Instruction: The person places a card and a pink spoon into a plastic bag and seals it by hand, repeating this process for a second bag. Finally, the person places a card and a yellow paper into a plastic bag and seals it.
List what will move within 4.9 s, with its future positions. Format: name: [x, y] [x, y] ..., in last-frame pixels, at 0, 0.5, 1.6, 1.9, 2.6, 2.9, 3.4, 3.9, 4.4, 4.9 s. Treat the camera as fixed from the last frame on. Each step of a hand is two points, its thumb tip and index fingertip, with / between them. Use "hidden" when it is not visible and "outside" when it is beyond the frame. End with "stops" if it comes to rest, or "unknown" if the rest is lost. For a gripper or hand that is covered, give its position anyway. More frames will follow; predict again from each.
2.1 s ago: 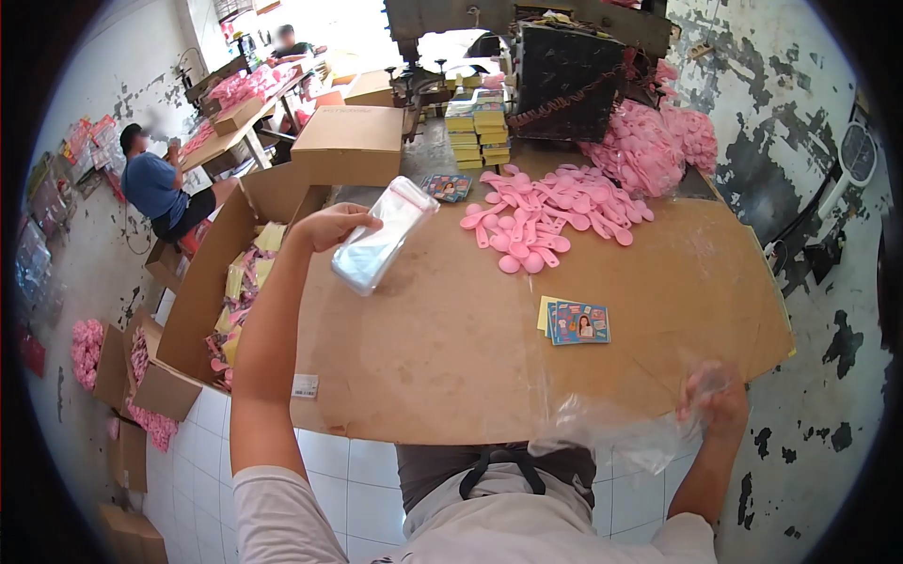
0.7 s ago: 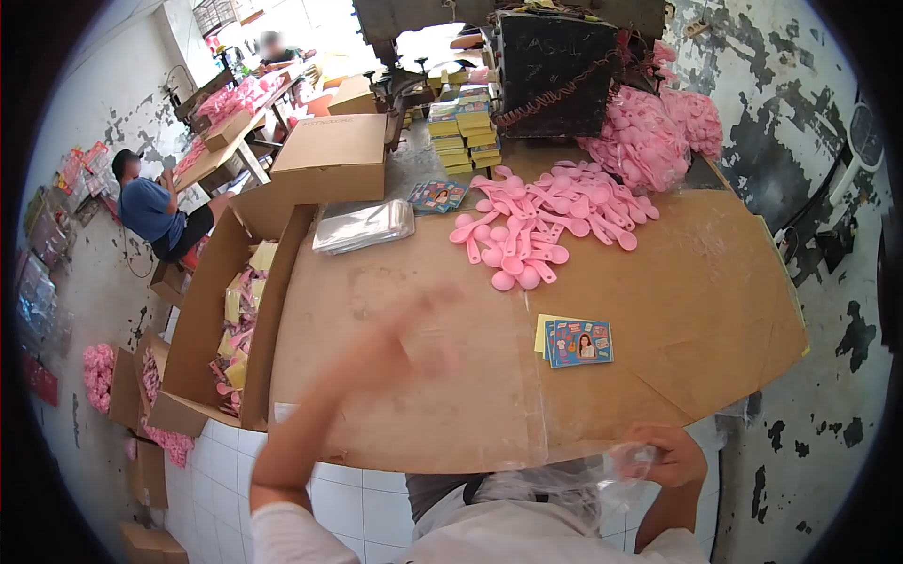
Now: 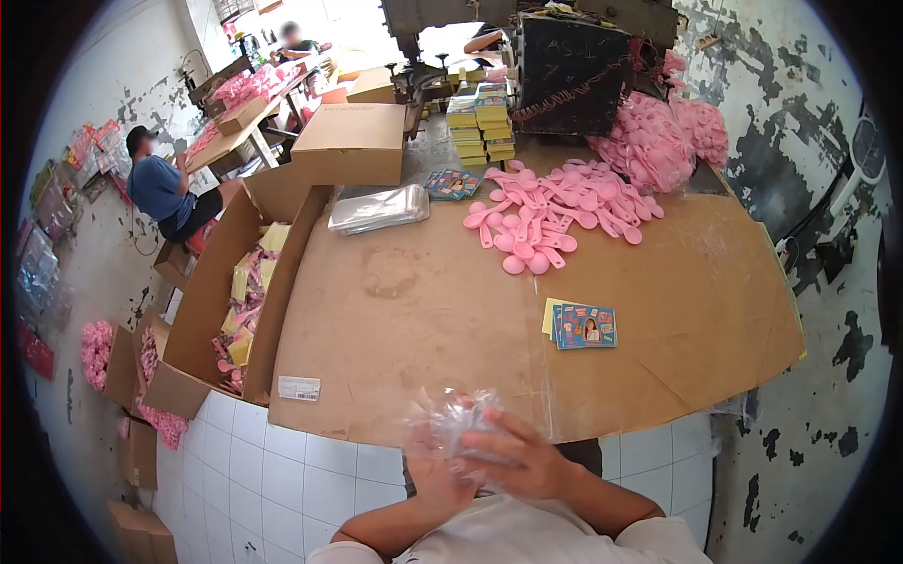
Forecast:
crinkled clear plastic wrapper: [457, 427] [531, 431] [587, 451] [558, 401] [661, 356] [781, 262] hidden hidden hidden hidden
left hand: [426, 417]/[465, 401] [522, 450]/[531, 421] [554, 510]/[570, 436] [538, 412]/[533, 357] [537, 443]/[560, 418] [421, 337]/[423, 307] [401, 218]/[394, 203] [396, 207]/[390, 202] [391, 197]/[386, 194] [389, 197]/[384, 196]
right hand: [480, 478]/[466, 456] [523, 440]/[534, 391] [571, 480]/[579, 431] [568, 412]/[553, 354] [665, 368]/[696, 332] [803, 294]/[817, 271] [626, 358]/[633, 333] stops

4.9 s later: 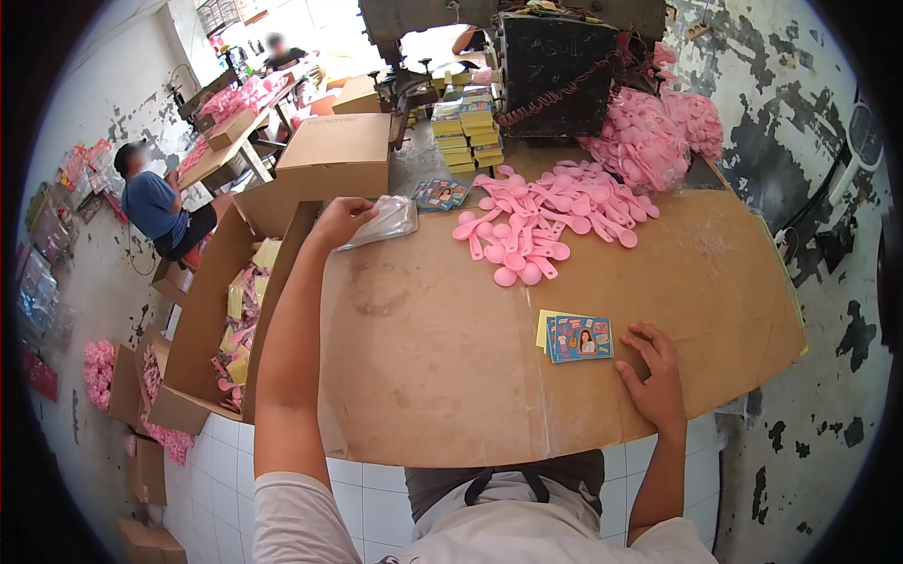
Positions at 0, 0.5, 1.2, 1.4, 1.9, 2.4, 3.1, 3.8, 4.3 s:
thin bunch of clear plastic bags: [378, 219] [379, 218] [338, 193] [351, 256] [456, 368] [463, 372] stops
left hand: [376, 212]/[372, 211] [374, 213]/[371, 212] [321, 177]/[321, 175] [335, 217]/[331, 213] [495, 385]/[491, 355] [464, 347]/[463, 338] [460, 338]/[455, 330] [464, 341]/[463, 310] [470, 350]/[469, 320]
right hand: [623, 368]/[629, 342] [622, 368]/[629, 342] [623, 369]/[630, 343] [624, 368]/[630, 343] [623, 368]/[629, 344] [622, 367]/[627, 341] [502, 420]/[492, 375] [516, 399]/[514, 362] [520, 400]/[520, 363]

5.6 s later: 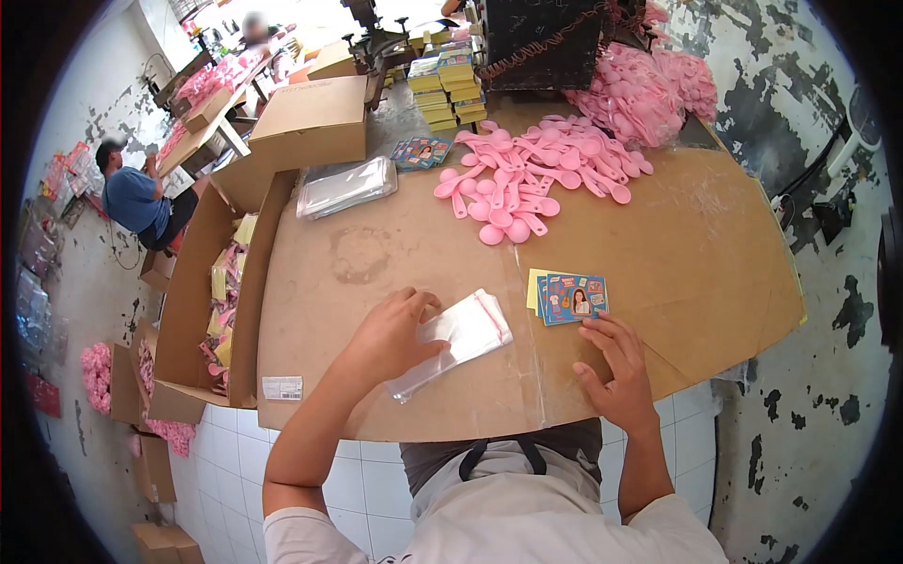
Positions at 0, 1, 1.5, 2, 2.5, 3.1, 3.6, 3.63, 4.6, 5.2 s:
thin bunch of clear plastic bags: [454, 344] [483, 325] [431, 337] [402, 364] stops
clear self-seal plastic bag: hidden hidden hidden [449, 323] [448, 325] [457, 333] [460, 327] [459, 326] [466, 329] [469, 333]
blue picture card with yellow back: [577, 298] [577, 298] [577, 298] [577, 298] [584, 293] [522, 266] [517, 268] [516, 271] [517, 282] [475, 325]
left hand: [446, 348]/[433, 319] [462, 320]/[436, 293] [456, 310]/[441, 283] [439, 295]/[424, 275] [439, 298]/[431, 282] [464, 298]/[462, 274] [464, 303]/[463, 276] [463, 302]/[462, 275] [477, 295]/[468, 267] [472, 302]/[467, 273]
right hand: [579, 368]/[587, 334] [582, 372]/[589, 342] [575, 372]/[581, 341] [583, 366]/[590, 330] [597, 287]/[594, 269] [545, 259]/[538, 249] [534, 253]/[526, 241] [532, 256]/[524, 244] [527, 262]/[522, 250] [506, 295]/[499, 282]

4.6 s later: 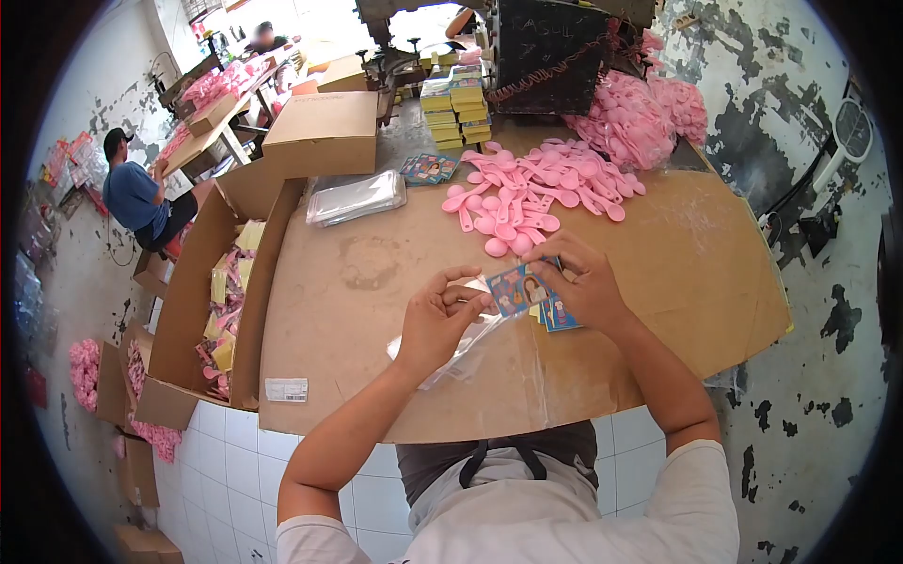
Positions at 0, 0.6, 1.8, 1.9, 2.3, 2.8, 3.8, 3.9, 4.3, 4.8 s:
clear self-seal plastic bag: [476, 331] [478, 335] [476, 347] [477, 346] [470, 363] [506, 315] [499, 356] [493, 360] [512, 359] [512, 362]
blue picture card with yellow back: [523, 288] [482, 329] [485, 339] [488, 336] [478, 354] [485, 358] [499, 364] [493, 368] [511, 364] [512, 360]
pink plastic spoon: hidden hidden [511, 287] [498, 305] [464, 381] [475, 386] [496, 394] [494, 401] [507, 395] [514, 392]
left hand: [487, 299]/[478, 274] [482, 306]/[477, 279] [484, 308]/[488, 289] [484, 305]/[488, 287] [483, 304]/[493, 282] [499, 321]/[507, 288] [483, 328]/[480, 295] [474, 328]/[471, 297] [490, 319]/[488, 293] [482, 340]/[488, 321]
right hand: [534, 268]/[530, 258] [515, 298]/[508, 286] [523, 264]/[514, 251] [515, 279]/[503, 263] [507, 327]/[496, 314] [519, 290]/[518, 279] [668, 263]/[666, 261] [712, 246]/[709, 232] [643, 274]/[638, 247] [526, 331]/[516, 319]

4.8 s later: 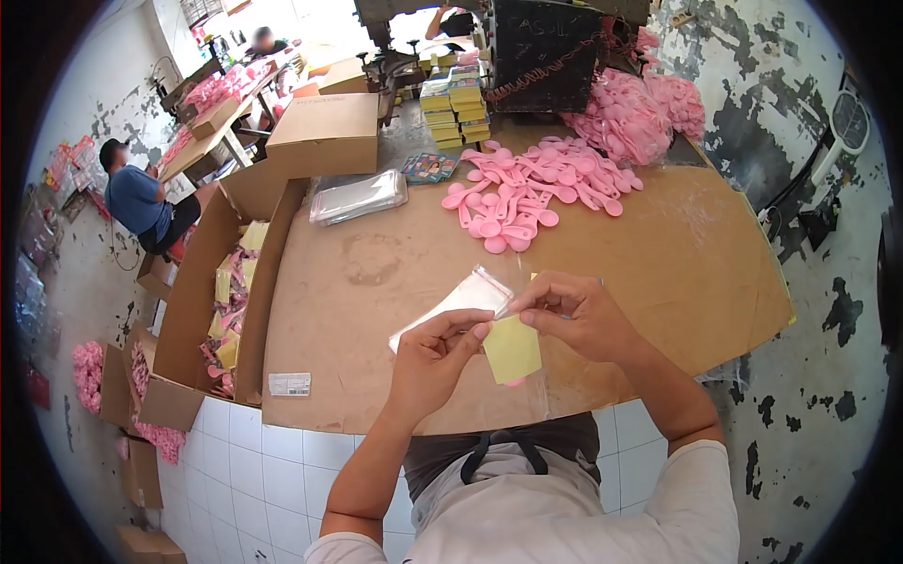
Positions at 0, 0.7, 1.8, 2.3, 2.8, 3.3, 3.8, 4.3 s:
clear self-seal plastic bag: [454, 313] [454, 313] [465, 316] [464, 318] [474, 316] [486, 347] [484, 356] [482, 355]
blue picture card with yellow back: hidden hidden [578, 292] [513, 308] [515, 254] [502, 291] [489, 322] [478, 351]
left hand: [481, 329]/[487, 311] [473, 333]/[478, 315] [459, 299]/[447, 288] [445, 284]/[448, 275] [467, 287]/[473, 290] [483, 317]/[484, 311] [482, 339]/[477, 321] [478, 342]/[476, 324]
right hand: [524, 319]/[514, 308] [528, 329]/[514, 306] [580, 284]/[577, 270] [511, 302]/[502, 293] [518, 253]/[514, 241] [512, 289]/[503, 268] [501, 324]/[490, 306] [533, 231]/[528, 213]

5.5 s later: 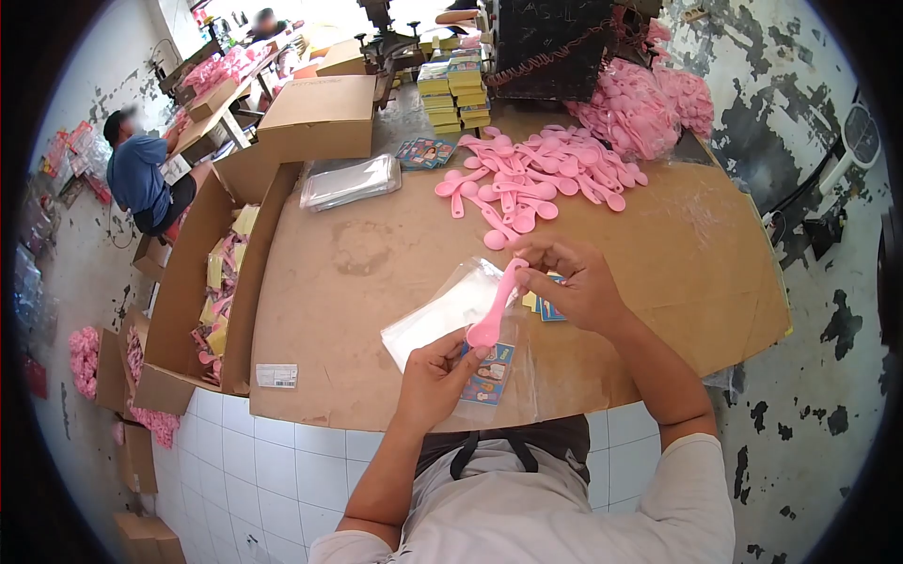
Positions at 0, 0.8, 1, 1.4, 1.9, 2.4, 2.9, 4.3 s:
clear self-seal plastic bag: [490, 369] [499, 397] [506, 370] [503, 411] [508, 396] [501, 376] [508, 383] [502, 378]
blue picture card with yellow back: [487, 372] [499, 401] [504, 371] [501, 423] [503, 411] [499, 390] [506, 386] [501, 378]
pink plastic spoon: [497, 306] [486, 404] [522, 368] [496, 456] [497, 401] [498, 356] [510, 418] [508, 408]
left hand: [482, 349]/[482, 325] [489, 365]/[502, 334] [502, 394]/[500, 335] [497, 377]/[493, 341] [499, 372]/[494, 329] [482, 348]/[484, 324] [485, 349]/[488, 335] [474, 365]/[471, 350]
right hand: [521, 276]/[512, 259] [521, 368]/[509, 361] [525, 366]/[514, 351] [518, 354]/[515, 326] [539, 317]/[543, 304] [696, 266]/[705, 230] [513, 369]/[503, 350] [518, 382]/[507, 338]

